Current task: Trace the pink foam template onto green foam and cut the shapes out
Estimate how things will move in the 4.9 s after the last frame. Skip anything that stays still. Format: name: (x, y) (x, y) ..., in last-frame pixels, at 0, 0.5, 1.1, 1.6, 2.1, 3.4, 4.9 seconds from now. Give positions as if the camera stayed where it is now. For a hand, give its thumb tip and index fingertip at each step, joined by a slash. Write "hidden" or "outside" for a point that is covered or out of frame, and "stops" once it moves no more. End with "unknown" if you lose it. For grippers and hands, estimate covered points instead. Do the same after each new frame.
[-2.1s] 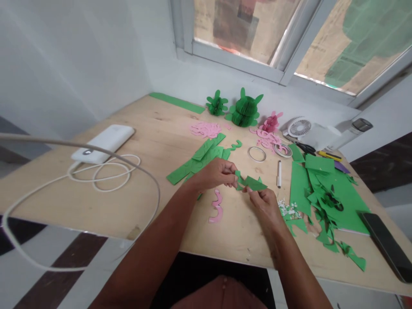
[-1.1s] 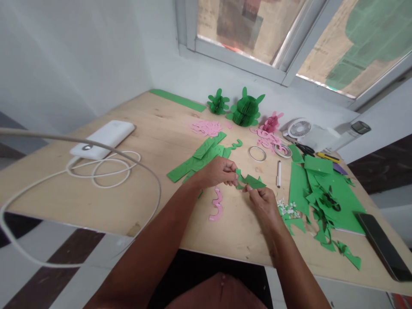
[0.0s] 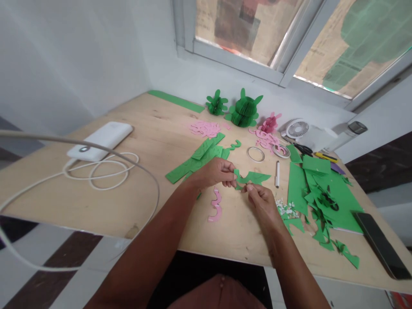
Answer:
green foam piece with curved cutout: (250, 178) (248, 179) (249, 178) (248, 180) (243, 182) (244, 184) (246, 179)

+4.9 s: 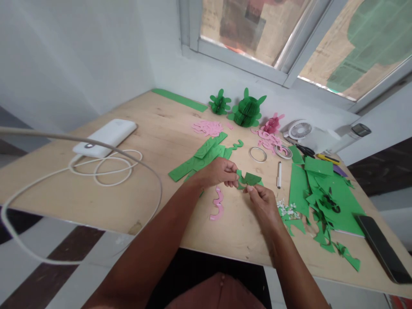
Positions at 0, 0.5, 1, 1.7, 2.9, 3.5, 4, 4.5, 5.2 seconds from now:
green foam piece with curved cutout: (248, 179) (251, 178) (252, 177) (252, 175) (259, 173) (256, 173) (256, 173) (257, 173) (259, 169)
blue-handled thread snips: (247, 187) (248, 186) (249, 186) (251, 184) (253, 184) (253, 183) (253, 184) (253, 184) (261, 185)
left hand: (239, 180)/(236, 180) (241, 179)/(238, 179) (243, 178)/(239, 179) (250, 178)/(243, 179) (251, 177)/(246, 179) (254, 180)/(245, 181) (252, 180)/(246, 182) (254, 180)/(247, 183) (251, 176)/(244, 179)
right hand: (247, 187)/(245, 197) (248, 186)/(246, 196) (250, 185)/(245, 194) (251, 184)/(247, 193) (254, 183)/(248, 192) (252, 183)/(247, 194) (253, 183)/(249, 195) (254, 183)/(250, 195) (263, 177)/(253, 187)

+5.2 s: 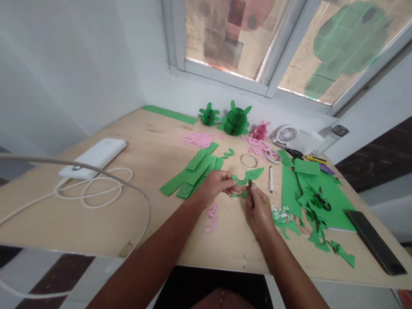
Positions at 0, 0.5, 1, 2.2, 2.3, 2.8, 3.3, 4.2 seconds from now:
green foam piece with curved cutout: (248, 176) (251, 182) (251, 184) (233, 170) (232, 170) (237, 176) (240, 177) (242, 180)
blue-handled thread snips: (251, 191) (268, 184) (268, 184) (242, 187) (239, 192) (261, 235) (275, 226) (268, 230)
arched green foam offcut: (243, 195) (243, 195) (243, 195) (243, 195) (243, 202) (254, 213) (255, 220) (271, 203)
left hand: (241, 183)/(235, 187) (243, 188)/(237, 190) (243, 185)/(237, 190) (224, 174)/(222, 177) (223, 174)/(221, 176) (227, 179)/(226, 181) (230, 180)/(228, 184) (232, 183)/(230, 187)
right hand: (252, 183)/(244, 193) (257, 183)/(261, 192) (258, 184)/(261, 193) (244, 194)/(239, 192) (242, 199)/(237, 198) (270, 236)/(257, 228) (280, 229)/(269, 218) (274, 232)/(263, 223)

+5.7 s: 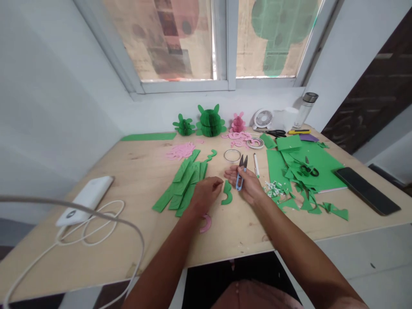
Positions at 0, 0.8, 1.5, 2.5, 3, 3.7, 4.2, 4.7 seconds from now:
green foam piece with curved cutout: (227, 191) (227, 193) (228, 196) (224, 179) (224, 179) (223, 186) (225, 184) (222, 176)
left hand: (219, 186)/(223, 186) (222, 192)/(228, 187) (216, 194)/(221, 190) (222, 181)/(218, 176) (223, 181)/(219, 181) (223, 183)/(220, 186) (227, 186)/(222, 190) (220, 179)/(219, 176)
right hand: (236, 165)/(232, 168) (237, 167)/(236, 171) (232, 171)/(231, 175) (224, 181)/(229, 182) (223, 181)/(228, 182) (224, 179)/(229, 181) (227, 176)/(232, 178) (230, 174)/(235, 177)

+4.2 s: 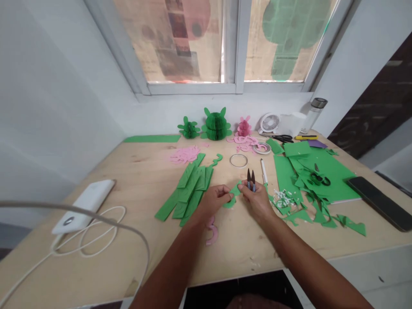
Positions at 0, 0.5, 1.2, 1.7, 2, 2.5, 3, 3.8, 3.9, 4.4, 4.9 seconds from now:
green foam piece with curved cutout: (234, 193) (232, 184) (226, 180) (227, 179) (224, 177) (217, 173) (219, 175) stops
blue-handled thread snips: (251, 181) (255, 180) (246, 183) (244, 185) (243, 186) (236, 187) (232, 191) stops
left hand: (237, 196)/(231, 199) (231, 188)/(227, 184) (231, 186)/(226, 189) (232, 188)/(227, 191) (228, 186)/(223, 187) (222, 183)/(217, 183) stops
right hand: (237, 184)/(241, 186) (240, 182)/(245, 185) (233, 189)/(238, 189) (230, 191)/(235, 193) (231, 188)/(232, 191) (237, 184)/(230, 195) (231, 188)/(228, 201) (229, 189)/(227, 204) stops

